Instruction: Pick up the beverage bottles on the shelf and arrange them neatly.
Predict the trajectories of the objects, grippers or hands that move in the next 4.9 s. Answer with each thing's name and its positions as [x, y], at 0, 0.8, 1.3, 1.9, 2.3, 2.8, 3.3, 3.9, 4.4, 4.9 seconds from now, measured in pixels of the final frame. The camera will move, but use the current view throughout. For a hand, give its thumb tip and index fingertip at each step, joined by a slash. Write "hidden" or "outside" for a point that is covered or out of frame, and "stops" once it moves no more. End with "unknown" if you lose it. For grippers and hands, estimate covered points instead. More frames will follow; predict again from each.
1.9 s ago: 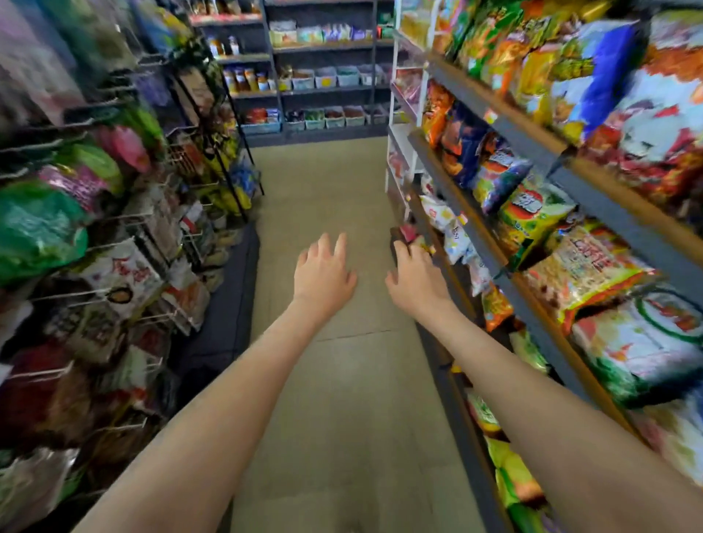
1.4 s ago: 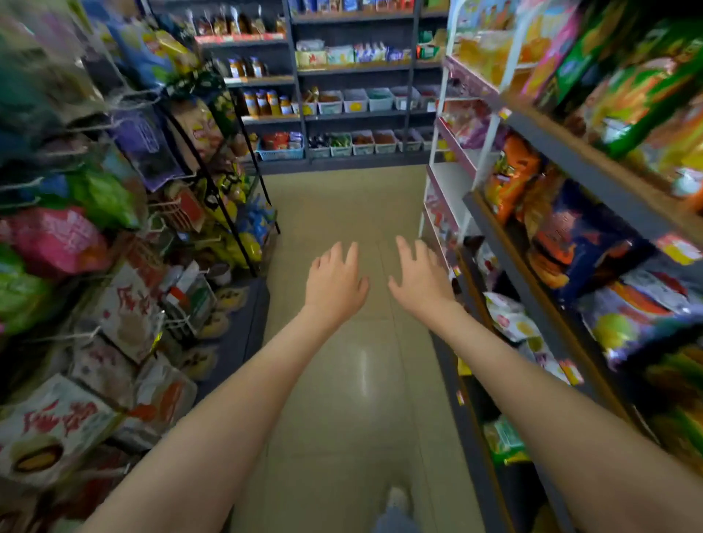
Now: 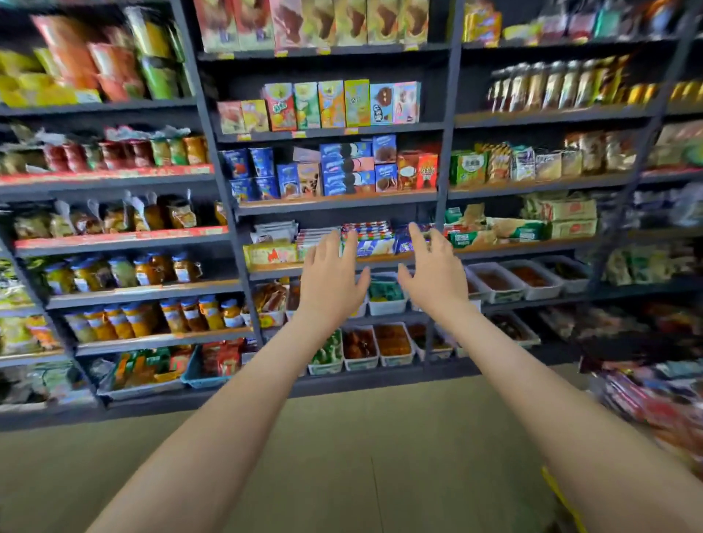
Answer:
gold and red drink bottle with clear cap: [521, 88] [521, 88] [521, 88] [521, 88] [521, 88] [521, 88] [521, 88] [511, 89] [528, 80] [512, 139]
left hand: [368, 265]/[350, 227] [477, 154]/[475, 135] [511, 119]/[508, 99] [545, 93]/[544, 72] [579, 101]/[577, 82] [550, 105]/[549, 90] [506, 101]/[499, 88] [499, 101]/[490, 88] [508, 102]/[507, 81] unknown
right hand: [401, 259]/[417, 218] [507, 161]/[523, 136] [536, 116]/[548, 94] [554, 90]/[566, 67] [592, 97]/[604, 75] [566, 104]/[578, 81] [512, 94]/[526, 71] [504, 96]/[518, 65] [516, 90]/[541, 68] unknown

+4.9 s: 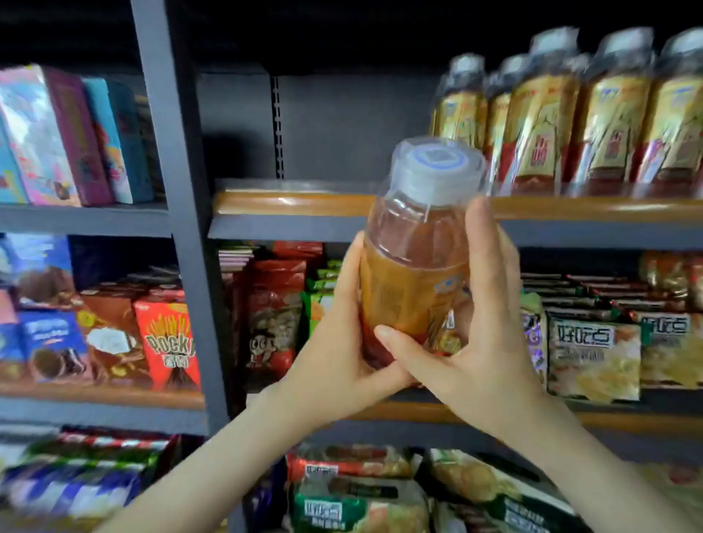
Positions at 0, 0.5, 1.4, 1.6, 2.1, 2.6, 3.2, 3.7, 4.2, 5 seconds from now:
gold and red drink bottle with clear cap: [418, 308] [381, 469] outside outside outside outside [272, 425] [294, 140] [302, 104] [286, 139]

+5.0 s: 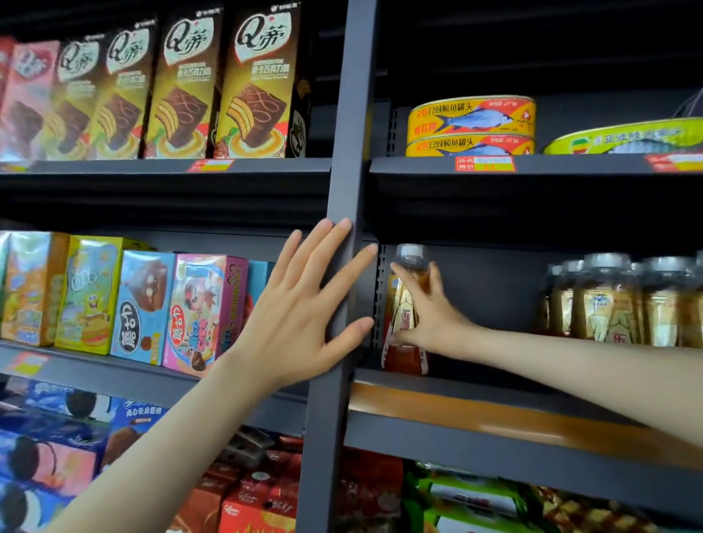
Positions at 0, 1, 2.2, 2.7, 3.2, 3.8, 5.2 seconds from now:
left hand: [368, 306]/[365, 240] [380, 310]/[380, 253] outside/[692, 314] outside outside outside outside
right hand: [386, 339]/[391, 259] [453, 324]/[434, 250] outside unknown

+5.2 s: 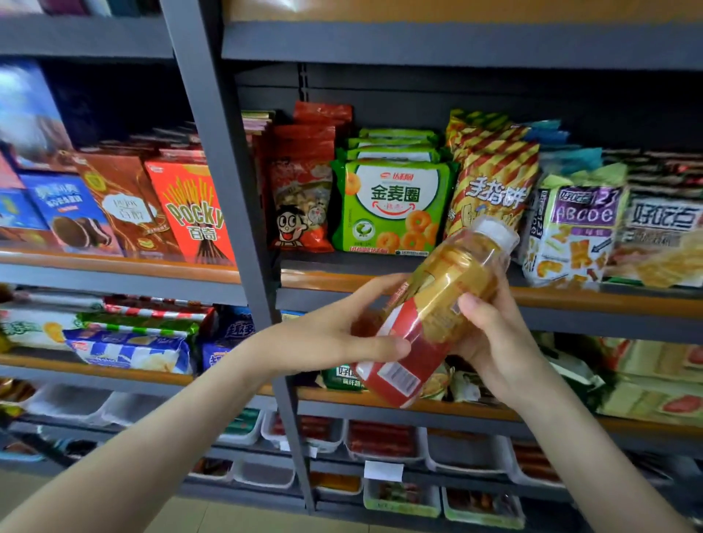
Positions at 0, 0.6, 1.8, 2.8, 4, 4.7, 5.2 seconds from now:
gold and red drink bottle with clear cap: [437, 313] [467, 207] outside outside stops
gold and red drink bottle with clear cap: hidden hidden outside outside outside hidden [361, 345]
left hand: [410, 342]/[416, 275] [455, 288]/[450, 182] outside outside outside unknown
right hand: [445, 308]/[454, 253] [425, 245]/[573, 105] outside outside outside unknown

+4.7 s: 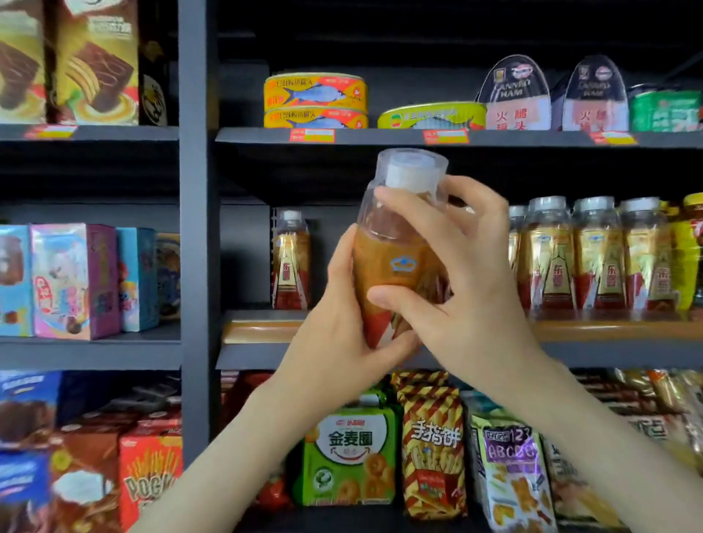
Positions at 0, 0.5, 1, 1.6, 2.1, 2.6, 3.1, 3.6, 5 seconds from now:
gold and red drink bottle with clear cap: [401, 253] outside outside outside outside outside [306, 357] [265, 252] [286, 263]
left hand: [426, 326]/[368, 216] outside outside outside outside outside [268, 426]/[269, 370] [211, 288]/[198, 237] [267, 258]/[253, 214]
right hand: [374, 288]/[383, 192] outside outside outside outside outside [279, 423]/[343, 312] [283, 285]/[255, 217] [409, 261]/[401, 204]

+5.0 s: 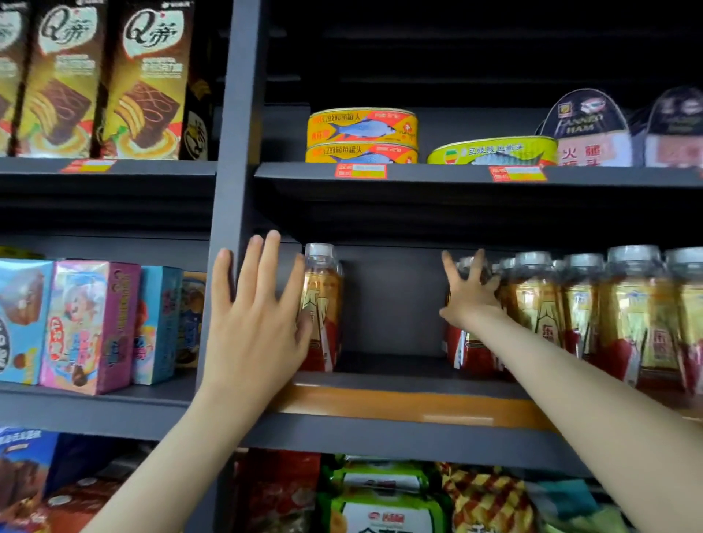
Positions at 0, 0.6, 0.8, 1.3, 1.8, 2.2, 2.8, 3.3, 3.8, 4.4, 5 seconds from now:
gold and red drink bottle with clear cap: [470, 315] [460, 306] [468, 294] [520, 332] outside outside outside outside outside outside [335, 297]
left hand: [299, 306]/[287, 255] [303, 312]/[285, 268] [305, 308]/[293, 267] [550, 415]/[453, 245] outside outside outside outside outside outside [236, 367]/[230, 316]
right hand: [455, 310]/[446, 247] [441, 299]/[424, 252] [446, 297]/[427, 245] [449, 371]/[508, 217] outside outside outside outside outside outside [310, 336]/[353, 274]

